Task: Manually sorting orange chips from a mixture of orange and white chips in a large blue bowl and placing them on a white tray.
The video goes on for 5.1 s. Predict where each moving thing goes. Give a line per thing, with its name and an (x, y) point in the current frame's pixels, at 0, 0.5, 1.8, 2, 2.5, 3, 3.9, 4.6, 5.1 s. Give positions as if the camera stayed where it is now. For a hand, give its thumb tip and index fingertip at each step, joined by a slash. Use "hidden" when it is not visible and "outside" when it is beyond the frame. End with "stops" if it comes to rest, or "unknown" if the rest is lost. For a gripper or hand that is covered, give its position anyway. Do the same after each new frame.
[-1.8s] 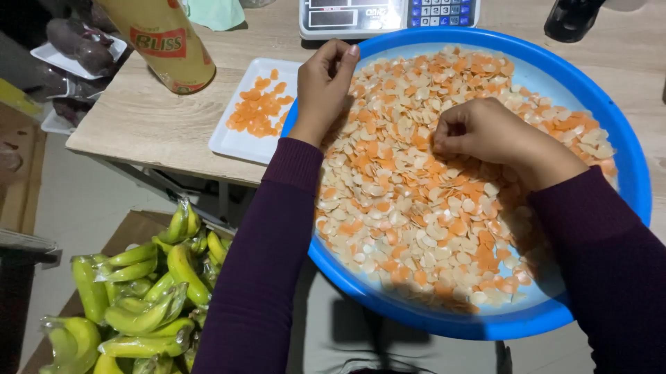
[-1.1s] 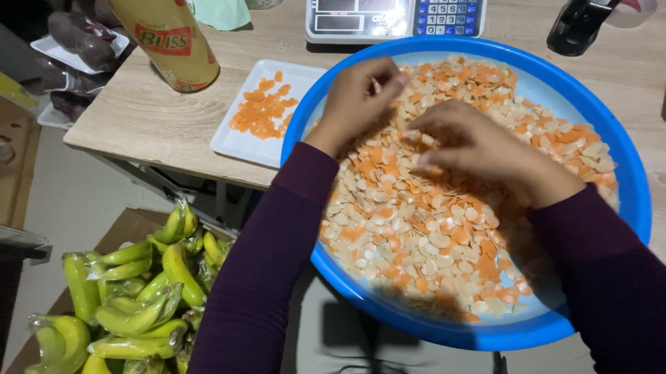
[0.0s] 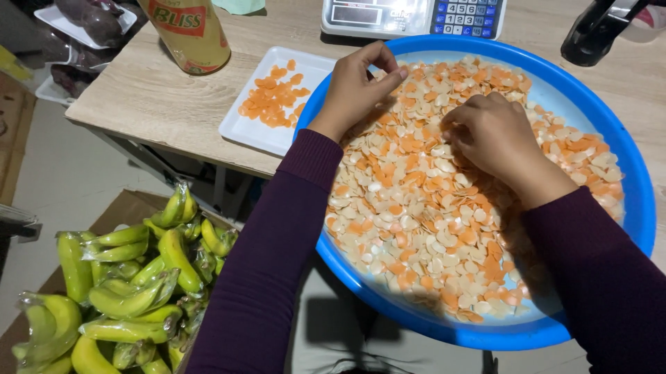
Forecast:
small bunch of orange chips: hidden hidden (413, 81) (418, 84) (440, 112) (409, 69) (436, 111) (438, 110) (269, 43)
left hand: (406, 71)/(393, 78) (430, 102)/(441, 89) (410, 84)/(416, 83) (415, 86)/(422, 85) (442, 118)/(448, 114) (408, 71)/(410, 76) (433, 113)/(438, 107) (441, 116)/(438, 117) (271, 45)/(273, 42)
right hand: (451, 136)/(446, 127) (461, 107)/(456, 94) (428, 170)/(418, 170) (439, 141)/(429, 144) (447, 110)/(444, 113) (411, 168)/(410, 159) (437, 114)/(431, 117) (439, 115)/(451, 109) (418, 159)/(408, 153)

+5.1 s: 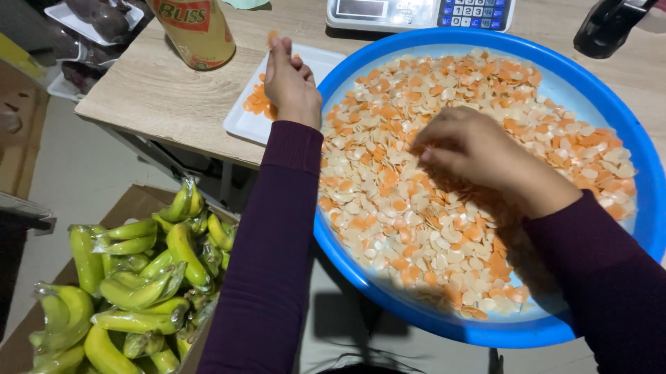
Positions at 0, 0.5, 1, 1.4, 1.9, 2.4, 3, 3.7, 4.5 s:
left hand: (275, 40)/(277, 37) (289, 33)/(287, 23) (407, 79)/(401, 80) (424, 124)/(413, 116) (422, 89)/(430, 94) (405, 70)/(403, 84) (407, 74)/(407, 84) (431, 131)/(431, 127) (449, 115)/(452, 109)
right hand: (423, 156)/(413, 150) (438, 151)/(437, 139) (445, 199)/(423, 173) (536, 120)/(505, 112) (428, 150)/(427, 96) (449, 183)/(435, 160) (463, 141)/(462, 130) (448, 129)/(452, 125) (449, 114)/(452, 109)

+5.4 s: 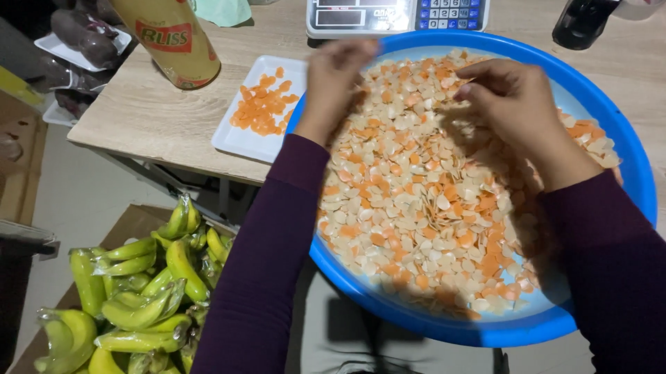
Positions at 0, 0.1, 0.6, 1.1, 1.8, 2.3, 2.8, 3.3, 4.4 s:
orange chip: (373, 45) (315, 22) hidden hidden hidden hidden hidden hidden hidden
left hand: (377, 47)/(376, 46) (316, 34)/(312, 29) (256, 77)/(262, 72) (330, 46)/(335, 39) (333, 57)/(341, 58) (340, 59)/(347, 61) (345, 63)/(352, 65) (418, 118)/(420, 120) (418, 121)/(423, 119)
right hand: (462, 88)/(456, 76) (476, 84)/(471, 77) (468, 105)/(465, 100) (383, 160)/(375, 142) (443, 136)/(443, 121) (473, 202)/(465, 211) (426, 191)/(416, 190) (450, 124)/(439, 122) (434, 122)/(427, 121)

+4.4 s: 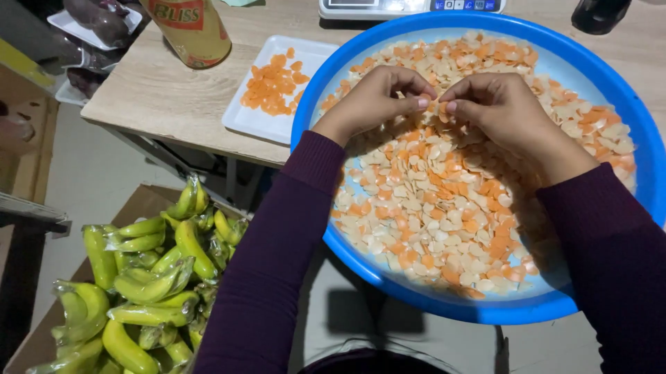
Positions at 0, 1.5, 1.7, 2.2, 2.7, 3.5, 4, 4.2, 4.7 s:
small bunch of orange chips: (437, 107) (418, 75) (429, 87) (440, 89) (434, 96) (412, 73) (418, 79) stops
left hand: (430, 102)/(436, 101) (419, 79)/(420, 81) (432, 95)/(431, 94) (437, 98)/(435, 96) (442, 108)/(440, 105) (421, 80)/(413, 86) (426, 87)/(418, 92) stops
right hand: (446, 105)/(439, 104) (422, 156)/(421, 149) (436, 112)/(432, 115) (452, 84)/(452, 81) (439, 96)/(445, 96) (414, 152)/(415, 153) (451, 103)/(445, 101) (427, 143)/(424, 144) (438, 181)/(433, 177)

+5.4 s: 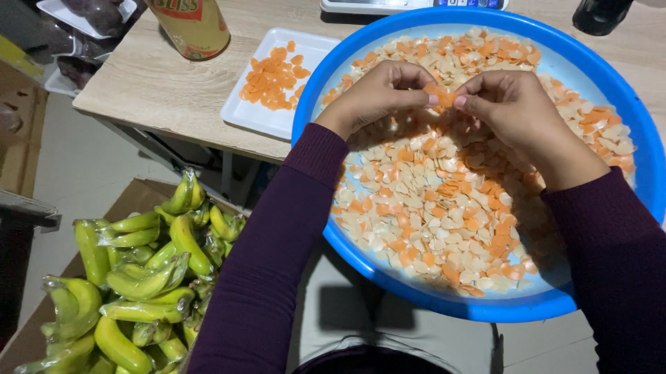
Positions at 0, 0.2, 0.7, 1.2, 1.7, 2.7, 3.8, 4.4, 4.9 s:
small bunch of orange chips: (440, 97) (437, 95) (440, 98) (436, 99) (289, 19) hidden hidden hidden hidden
left hand: (439, 101)/(441, 99) (440, 98)/(435, 99) (442, 103)/(434, 108) (444, 104)/(447, 97) (290, 23)/(292, 18) (261, 41)/(284, 30) (359, 13)/(367, 19) (405, 117)/(398, 106) unknown
right hand: (453, 100)/(452, 103) (450, 102)/(446, 104) (451, 96)/(451, 100) (444, 103)/(448, 103) (471, 77)/(476, 68) (387, 128)/(393, 115) (479, 88)/(469, 86) (366, 88)/(359, 81) unknown

